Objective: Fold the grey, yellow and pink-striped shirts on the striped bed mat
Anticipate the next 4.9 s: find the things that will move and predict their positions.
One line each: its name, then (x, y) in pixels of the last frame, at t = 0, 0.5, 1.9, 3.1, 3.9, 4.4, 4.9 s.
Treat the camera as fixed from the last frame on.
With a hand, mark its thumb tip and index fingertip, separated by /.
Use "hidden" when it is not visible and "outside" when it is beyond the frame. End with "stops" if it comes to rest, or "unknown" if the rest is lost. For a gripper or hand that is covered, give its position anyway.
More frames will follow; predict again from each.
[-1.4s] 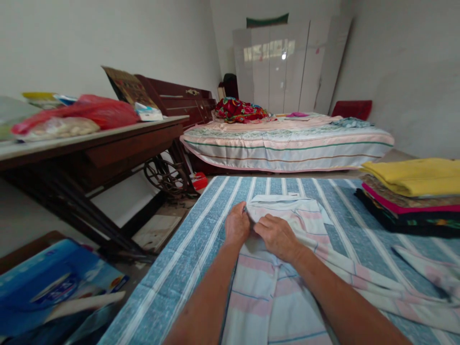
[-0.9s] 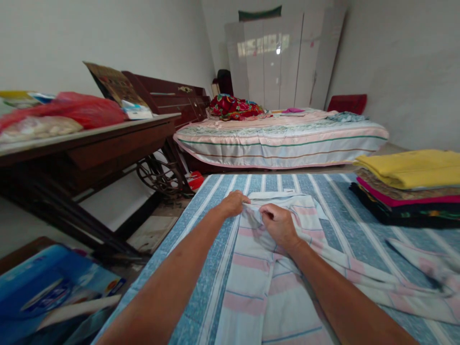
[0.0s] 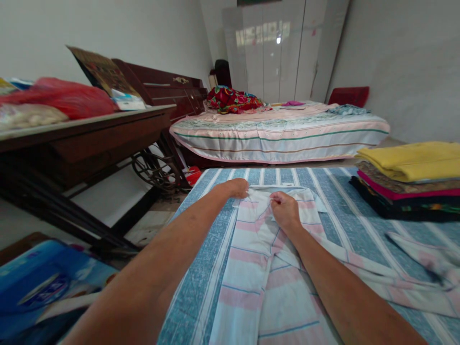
left hand: (245, 196)/(245, 195) (244, 196)/(246, 194) (250, 205)/(253, 202) (247, 206)/(252, 200) (247, 205)/(251, 197) (248, 204)/(252, 200) (248, 206)/(252, 202)
right hand: (274, 201)/(268, 199) (274, 203)/(267, 200) (264, 207)/(266, 210) (261, 197)/(260, 196) (250, 196)/(254, 194) (253, 193)/(253, 194) (257, 197)/(260, 195)

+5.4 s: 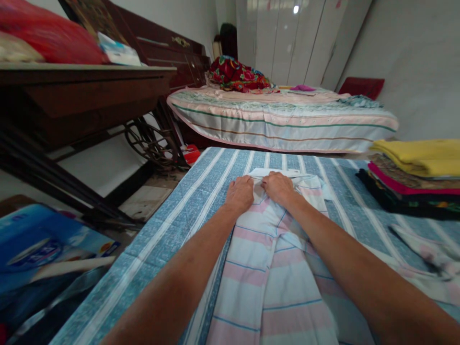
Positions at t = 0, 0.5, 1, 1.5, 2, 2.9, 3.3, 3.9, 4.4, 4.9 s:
pink-striped shirt: (277, 249) (280, 257) (277, 265) (279, 277) (285, 276) (283, 295) (289, 314) (283, 317) (286, 324) (284, 311)
left hand: (248, 189)/(253, 187) (254, 186)/(258, 187) (266, 190)/(267, 187) (270, 190)/(269, 185) (274, 190)/(269, 185) (279, 198)/(279, 197) (288, 243)/(295, 241) (273, 244)/(284, 240) (265, 236)/(266, 221) (275, 235)/(275, 234)
right hand: (262, 184)/(265, 188) (341, 216)/(332, 216) (406, 265)/(397, 257) outside outside outside outside outside outside outside

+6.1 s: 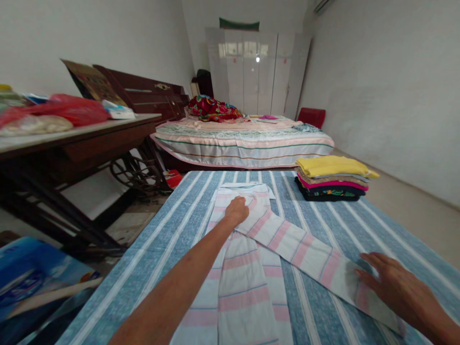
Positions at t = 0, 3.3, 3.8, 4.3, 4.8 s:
pink-striped shirt: (240, 261) (242, 260) (244, 277) (243, 279) (241, 272)
left hand: (244, 207)/(245, 203) (241, 197)/(244, 191) (252, 210)/(251, 206) (244, 205)/(245, 201) (240, 201)/(242, 195)
right hand: (361, 268)/(360, 257) (226, 302)/(226, 306) (254, 258)/(251, 243) stops

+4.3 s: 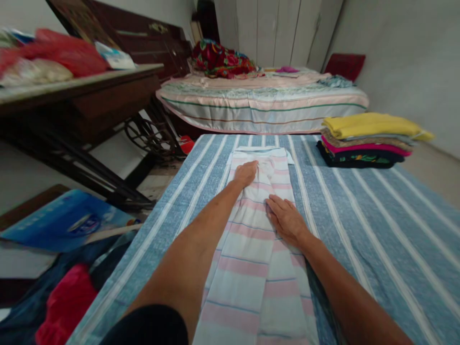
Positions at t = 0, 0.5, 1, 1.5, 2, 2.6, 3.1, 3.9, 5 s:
pink-striped shirt: (256, 230) (254, 226) (252, 223) (258, 228) (264, 230) (265, 230) (267, 226) (265, 242) (261, 245)
left hand: (256, 167)/(258, 163) (253, 163)/(254, 157) (255, 164)/(254, 162) (245, 235)/(247, 223) (228, 292)/(232, 263) (227, 298)/(230, 264) (227, 301)/(228, 266) (197, 324)/(210, 291) outside
right hand: (270, 213)/(265, 201) (268, 212)/(264, 200) (255, 223)/(262, 201) (259, 223)/(266, 202) (247, 225)/(256, 202) (247, 207)/(256, 191) (253, 205)/(259, 191) outside outside

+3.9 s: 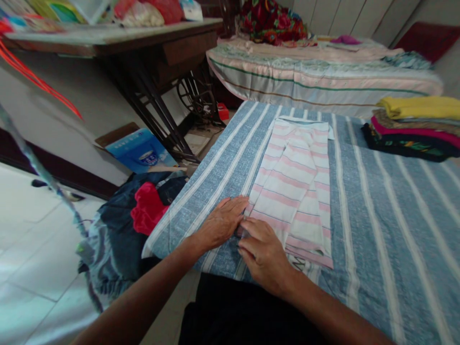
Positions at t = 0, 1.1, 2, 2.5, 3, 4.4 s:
left hand: (240, 217)/(249, 204) (238, 247)/(242, 248) (213, 236)/(221, 237) (194, 289)/(186, 293) (183, 315)/(190, 315) (272, 173)/(275, 172)
right hand: (243, 249)/(237, 253) (263, 261)/(257, 251) (263, 262)/(257, 253) (263, 262)/(257, 254) (262, 261)/(258, 254) (302, 189)/(297, 188)

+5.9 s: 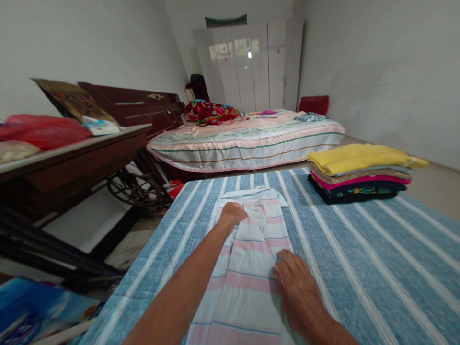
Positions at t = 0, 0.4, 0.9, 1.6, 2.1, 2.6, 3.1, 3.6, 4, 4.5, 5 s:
pink-striped shirt: (246, 268) (247, 265) (250, 263) (250, 269) (254, 275) (256, 303) (269, 332) (272, 335) (271, 336) (261, 336) (255, 311)
left hand: (245, 217)/(245, 216) (246, 211)/(239, 212) (247, 206)/(240, 204) (255, 208)/(254, 202) (255, 213)/(258, 208) (269, 219)/(266, 211) (283, 276)/(274, 250) (290, 305)/(275, 269) (285, 303)/(272, 269) (270, 257)/(264, 239) (266, 233)/(261, 221)
right hand: (284, 273)/(275, 275) (283, 273)/(273, 273) (282, 269)/(274, 273) (284, 267)/(279, 268) (281, 269)/(283, 276) (287, 268)/(290, 279) (292, 268)/(296, 276) (292, 268)/(297, 269) (293, 268)/(297, 268) (287, 268)/(290, 270) (269, 287)/(264, 260)

